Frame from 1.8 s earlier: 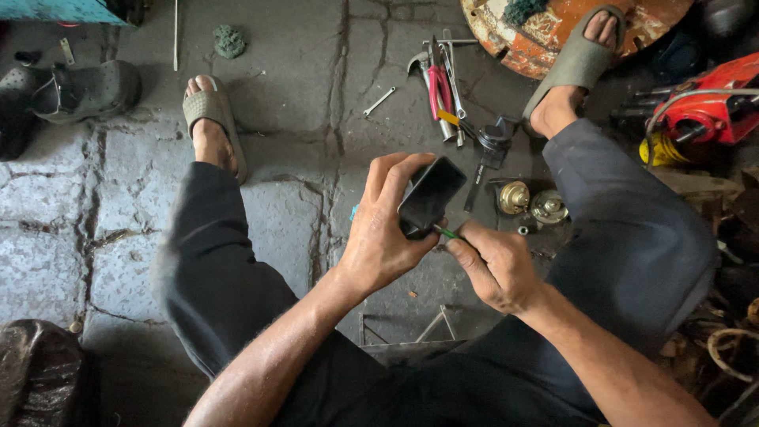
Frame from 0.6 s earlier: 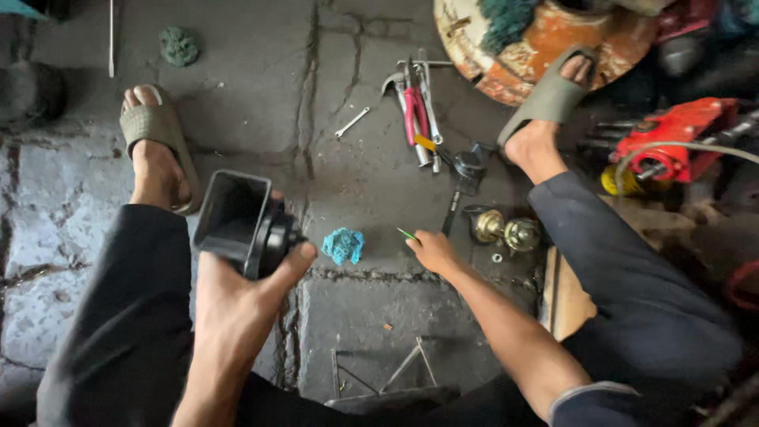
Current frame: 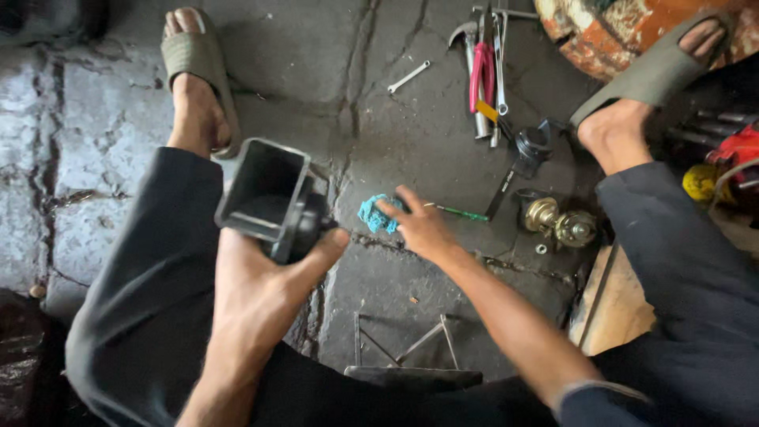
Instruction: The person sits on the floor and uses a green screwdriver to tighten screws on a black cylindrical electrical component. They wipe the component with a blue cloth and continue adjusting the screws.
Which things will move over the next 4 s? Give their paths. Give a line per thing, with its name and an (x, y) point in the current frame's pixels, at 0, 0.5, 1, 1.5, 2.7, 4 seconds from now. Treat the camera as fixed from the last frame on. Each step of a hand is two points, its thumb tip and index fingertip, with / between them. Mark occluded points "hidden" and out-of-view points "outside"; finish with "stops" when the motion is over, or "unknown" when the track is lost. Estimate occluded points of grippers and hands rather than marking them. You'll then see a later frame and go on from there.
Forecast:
black snail horn: (275, 204) (357, 191) (400, 218) (409, 198) (439, 231) (438, 276)
bright blue cloth: (379, 213) (454, 215) (424, 233) (368, 414) (448, 267) (510, 337)
left hand: (343, 236)/(310, 212) (379, 228)/(332, 155) (376, 243)/(378, 168) (401, 227)/(387, 151) (407, 253)/(436, 198) (434, 305)/(455, 238)
right hand: (394, 220)/(373, 195) (499, 211)/(482, 194) (431, 294)/(433, 228) (400, 409)/(382, 386) (480, 301)/(470, 296) (537, 335)/(530, 310)

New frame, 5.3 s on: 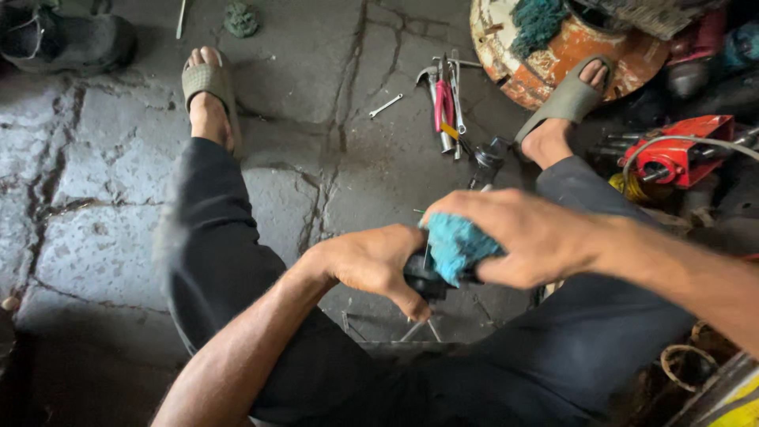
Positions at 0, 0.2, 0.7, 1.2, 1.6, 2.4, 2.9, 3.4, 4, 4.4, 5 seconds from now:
black snail horn: (425, 273) (432, 282) (427, 222) (411, 209) (409, 217) (410, 214) (413, 209) (390, 191) (395, 192) (396, 204) (406, 218)
bright blue cloth: (458, 244) (449, 257) (507, 178) (456, 264) (477, 247) (471, 278) (447, 268) (429, 254) (427, 267) (460, 258) (453, 263)
left hand: (421, 319)/(431, 282) (426, 322)/(427, 307) (433, 291)/(448, 215) (411, 238)/(406, 181) (399, 226)/(409, 201) (380, 197)/(414, 181) (383, 188)/(413, 154) (407, 205)/(384, 142) (367, 184)/(393, 150) (349, 183)/(404, 138) (381, 197)/(408, 179)
right hand: (478, 259)/(434, 212) (480, 257)/(430, 232) (515, 162)/(494, 148) (458, 272)/(454, 245) (454, 255)/(461, 223) (450, 280)/(458, 253) (431, 270)/(442, 240) (410, 255)/(427, 224) (412, 277)/(408, 248) (448, 258)/(455, 232) (440, 271)/(420, 232)

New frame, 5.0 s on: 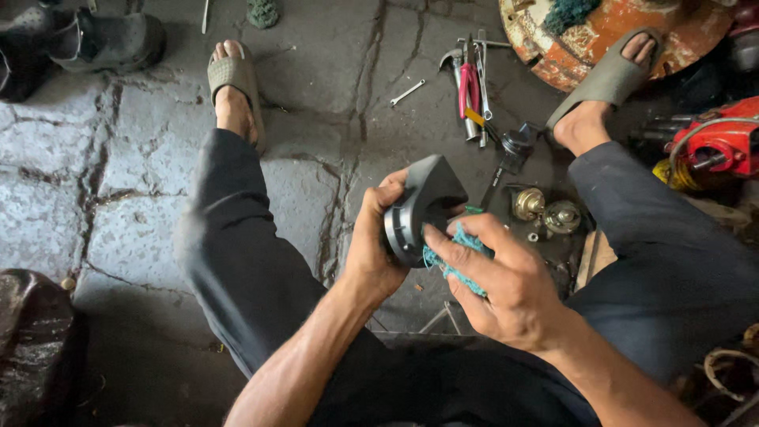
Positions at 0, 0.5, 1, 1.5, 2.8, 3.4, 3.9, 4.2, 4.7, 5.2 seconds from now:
black snail horn: (421, 211) (421, 210) (410, 216) (417, 244) (401, 197) (402, 200) (409, 207) (408, 210) (420, 203) (406, 208)
bright blue cloth: (466, 259) (474, 242) (510, 256) (488, 267) (463, 259) (464, 277) (492, 288) (492, 294) (482, 274) (480, 252)
left hand: (395, 189)/(424, 170) (391, 186)/(428, 163) (371, 184)/(414, 167) (397, 203)/(411, 185) (388, 197)/(398, 166) (389, 203)/(405, 164) (371, 197)/(433, 173) (365, 196)/(438, 177) (359, 189)/(433, 177) (357, 208)/(395, 153)
right hand: (453, 267)/(431, 227) (465, 263)/(452, 220) (501, 261)/(498, 224) (476, 280)/(463, 246) (448, 262)/(453, 234) (458, 270)/(449, 246) (494, 286)/(481, 265) (499, 292)/(485, 275) (463, 275)/(464, 258) (448, 249)/(436, 259)

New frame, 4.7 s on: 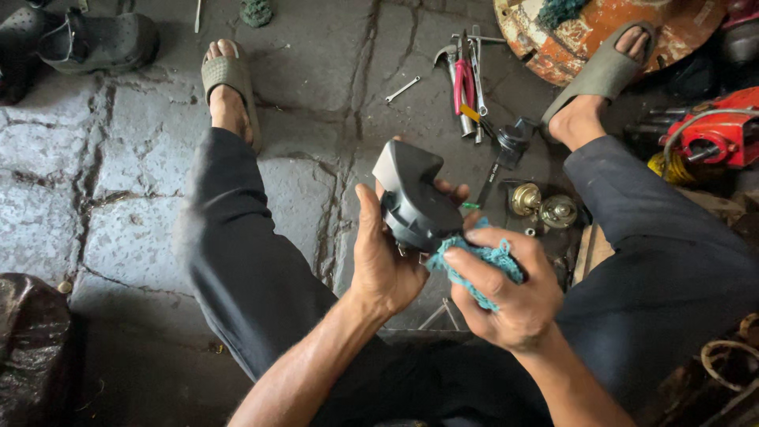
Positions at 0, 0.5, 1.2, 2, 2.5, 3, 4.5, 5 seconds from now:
black snail horn: (415, 198) (401, 203) (429, 214) (447, 196) (441, 242) (427, 209) (428, 215) (438, 215)
bright blue cloth: (479, 268) (476, 246) (509, 213) (520, 182) (510, 181) (426, 334) (467, 270) (454, 271)
left hand: (353, 185)/(428, 171) (351, 204)/(389, 148) (376, 195)/(395, 202) (367, 196)/(438, 191) (385, 198)/(455, 166) (391, 182)/(426, 137) (398, 191)/(427, 164) (395, 193)/(436, 167)
right hand: (459, 270)/(460, 252) (444, 244)/(432, 253) (478, 220)/(476, 195) (499, 186)/(485, 159) (491, 182)/(498, 147) (426, 338)/(401, 301) (456, 272)/(444, 229) (438, 278)/(428, 224)

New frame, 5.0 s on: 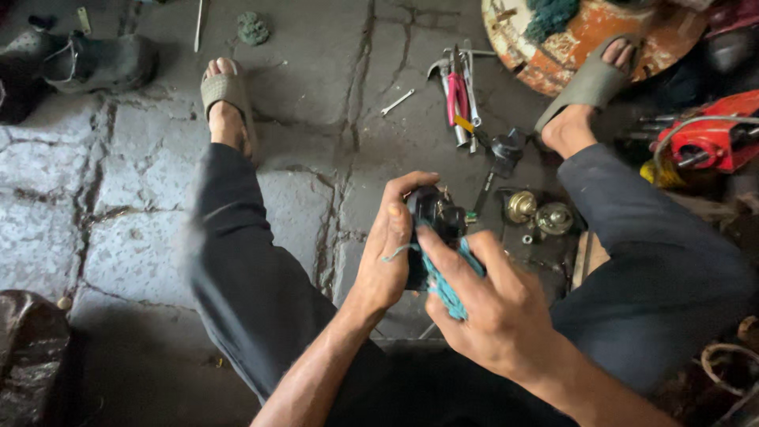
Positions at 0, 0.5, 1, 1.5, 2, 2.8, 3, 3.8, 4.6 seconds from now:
black snail horn: (434, 225) (421, 227) (417, 229) (411, 232) (416, 243) (438, 280) (431, 273) (416, 256) (420, 249)
bright blue cloth: (451, 280) (473, 293) (465, 296) (469, 291) (530, 286) (502, 256) (518, 259) (495, 260) (471, 257)
left hand: (391, 204)/(431, 178) (376, 194)/(421, 177) (366, 204)/(410, 177) (353, 204)/(403, 178) (348, 216)/(425, 175) (438, 291)/(456, 207) (405, 267)/(451, 201) (378, 211)/(448, 206) (357, 218)/(446, 197)
right hand: (436, 286)/(425, 234) (462, 298)/(446, 252) (458, 302)/(439, 256) (463, 296)/(445, 253) (533, 286)/(521, 259) (492, 287)/(457, 275) (510, 263)/(484, 243) (482, 253)/(470, 244) (458, 265)/(459, 238)

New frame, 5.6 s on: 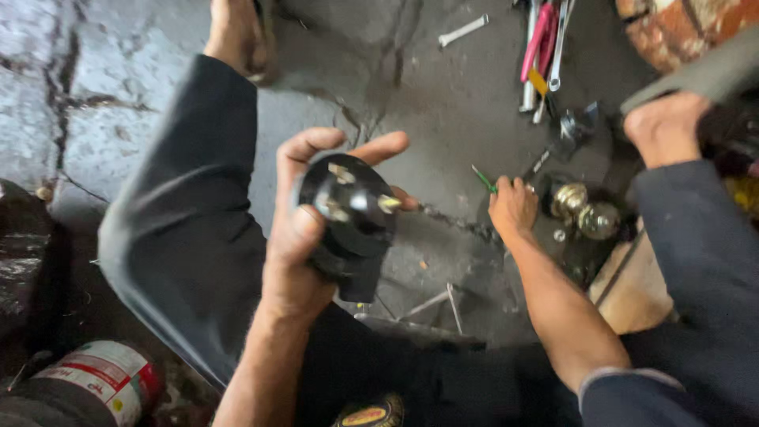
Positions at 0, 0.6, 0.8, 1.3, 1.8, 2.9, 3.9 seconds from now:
black snail horn: (345, 221) (443, 206) (466, 198) (471, 210) (475, 218) (446, 227) (452, 217)
small green screwdriver: (486, 181) (601, 170) outside (639, 282) (629, 292) (643, 337) (622, 321)
left hand: (304, 217)/(333, 136) (463, 256)/(469, 129) (472, 254)/(512, 149) (471, 267)/(512, 170) (471, 273)/(518, 180) (448, 274)/(481, 195) (455, 265)/(473, 186)
right hand: (484, 184)/(494, 172) (570, 157)/(577, 133) (616, 234)/(622, 209) (564, 260)/(549, 251) (559, 246)/(523, 265) (505, 261)/(533, 268) (494, 246)/(513, 250)

